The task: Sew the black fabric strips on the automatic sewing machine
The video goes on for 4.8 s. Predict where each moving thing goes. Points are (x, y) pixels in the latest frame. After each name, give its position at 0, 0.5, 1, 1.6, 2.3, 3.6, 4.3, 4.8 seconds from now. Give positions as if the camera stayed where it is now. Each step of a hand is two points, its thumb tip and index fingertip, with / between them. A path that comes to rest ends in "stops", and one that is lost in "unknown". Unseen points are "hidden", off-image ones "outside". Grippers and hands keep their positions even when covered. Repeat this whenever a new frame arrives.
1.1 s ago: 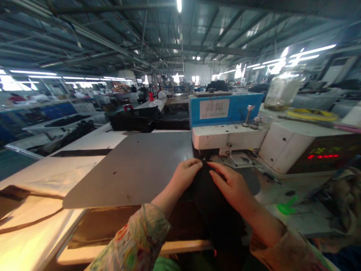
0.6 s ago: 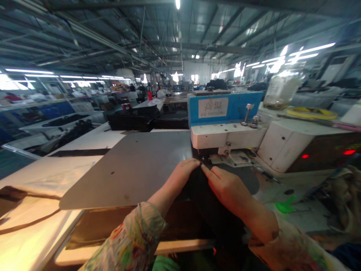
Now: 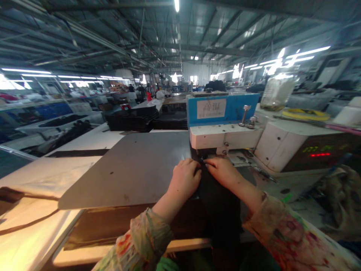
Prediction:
black fabric strip: (219, 205) (220, 203) (221, 201) (219, 200) (218, 199) (213, 192) (212, 186) (210, 181)
left hand: (200, 171)/(200, 169) (203, 174)/(199, 166) stops

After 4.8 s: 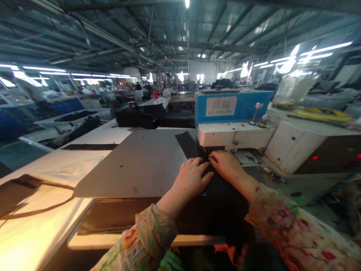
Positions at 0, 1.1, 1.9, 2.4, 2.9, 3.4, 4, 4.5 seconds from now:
black fabric strip: (217, 179) (208, 164) (198, 153) (191, 147) (188, 144) (186, 140) (183, 139) (181, 144)
left hand: (213, 173)/(211, 165) (213, 173)/(211, 165) (212, 173)/(211, 166) (212, 173)/(211, 166) (208, 171)/(210, 165) (199, 164)/(203, 161) (186, 161)/(188, 157) (179, 164)/(181, 165)
right hand: (211, 158)/(210, 160) (211, 158)/(210, 159) (211, 157)/(211, 161) (211, 157)/(211, 160) (211, 157)/(211, 161) (211, 157)/(211, 160) (215, 168)/(210, 162) (232, 191)/(223, 182)

